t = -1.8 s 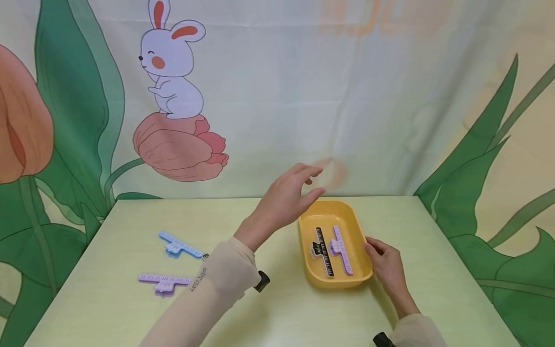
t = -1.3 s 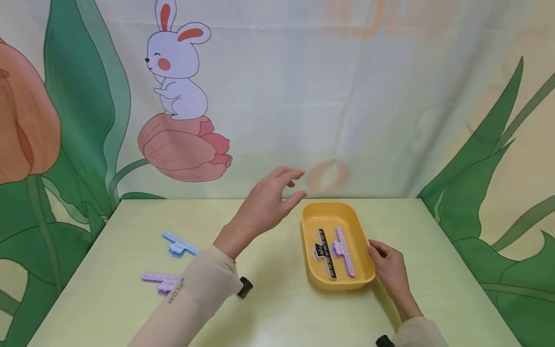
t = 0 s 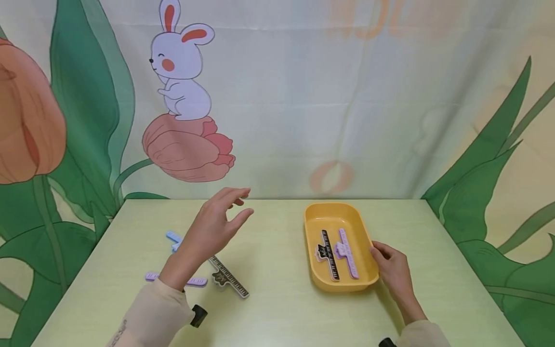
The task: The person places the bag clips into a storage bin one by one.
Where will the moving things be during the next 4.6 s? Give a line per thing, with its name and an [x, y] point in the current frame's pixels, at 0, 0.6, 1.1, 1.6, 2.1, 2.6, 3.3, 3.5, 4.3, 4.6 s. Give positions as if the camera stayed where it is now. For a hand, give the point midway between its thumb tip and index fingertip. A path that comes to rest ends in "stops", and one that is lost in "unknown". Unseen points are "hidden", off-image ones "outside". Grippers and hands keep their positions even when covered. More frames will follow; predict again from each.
left hand: [249, 199] [235, 206] [226, 215] [223, 232] [220, 249] [223, 260] stops

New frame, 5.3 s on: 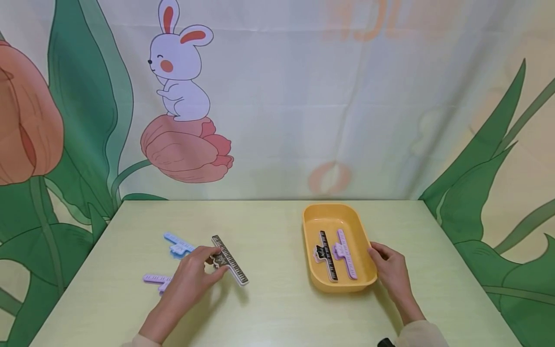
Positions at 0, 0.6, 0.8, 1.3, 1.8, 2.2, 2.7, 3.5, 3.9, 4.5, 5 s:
black and white piano-key bag clip: [228, 260] [229, 243] [229, 241] [231, 229] [234, 218] [238, 210] [249, 205] [272, 204] [289, 209] [308, 218] [320, 228]
left hand: [225, 248] [225, 235] [225, 232] [227, 223] [228, 213] [232, 206] [241, 202] [264, 202] [278, 205] [295, 212] [308, 221]

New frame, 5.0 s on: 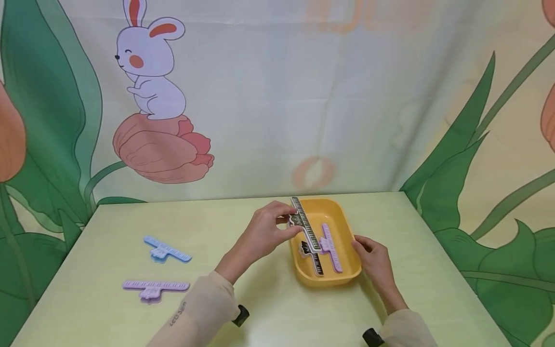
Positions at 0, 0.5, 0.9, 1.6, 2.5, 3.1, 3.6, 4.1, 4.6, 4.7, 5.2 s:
black and white piano-key bag clip: [304, 224] [310, 235] [312, 242] [313, 251] [320, 250] stops
left hand: [291, 217] [299, 225] [301, 230] [303, 233] [291, 221] [296, 205] [304, 188] [308, 174] [290, 174] [285, 174] [252, 172]

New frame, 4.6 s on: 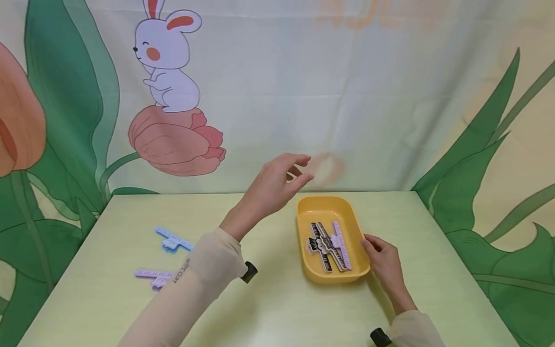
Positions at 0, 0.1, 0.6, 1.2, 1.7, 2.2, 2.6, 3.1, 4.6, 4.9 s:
left hand: [302, 170] [297, 169] [264, 166] [225, 169] [200, 174] [176, 185] [160, 198] [148, 212] [168, 229] [171, 230]

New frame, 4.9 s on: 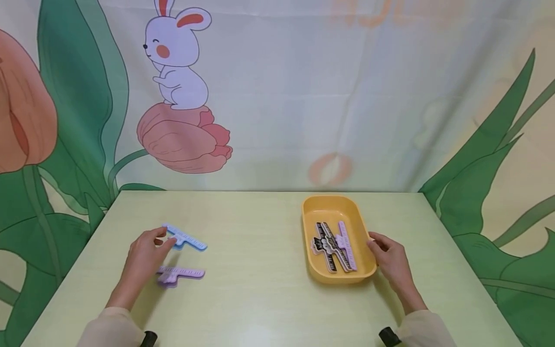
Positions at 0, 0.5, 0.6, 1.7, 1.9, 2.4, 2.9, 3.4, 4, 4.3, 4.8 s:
light blue bag clip: [183, 238] [183, 238] [183, 238] [182, 237] [182, 237] [184, 237] [183, 233] [184, 221] [189, 202] [189, 197] [185, 191]
left hand: [178, 227] [180, 231] [180, 231] [181, 232] [181, 232] [183, 231] [182, 227] [184, 218] [187, 203] [186, 198] [182, 193]

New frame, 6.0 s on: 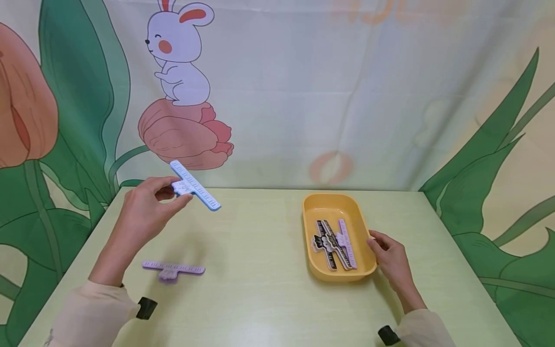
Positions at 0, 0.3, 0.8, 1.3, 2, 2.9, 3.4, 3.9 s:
light blue bag clip: [193, 186] [197, 186] [208, 189] [210, 195] [202, 195] [226, 197] [242, 199] [263, 203]
left hand: [189, 187] [194, 187] [204, 190] [206, 193] [197, 192] [220, 193] [235, 195] [254, 198]

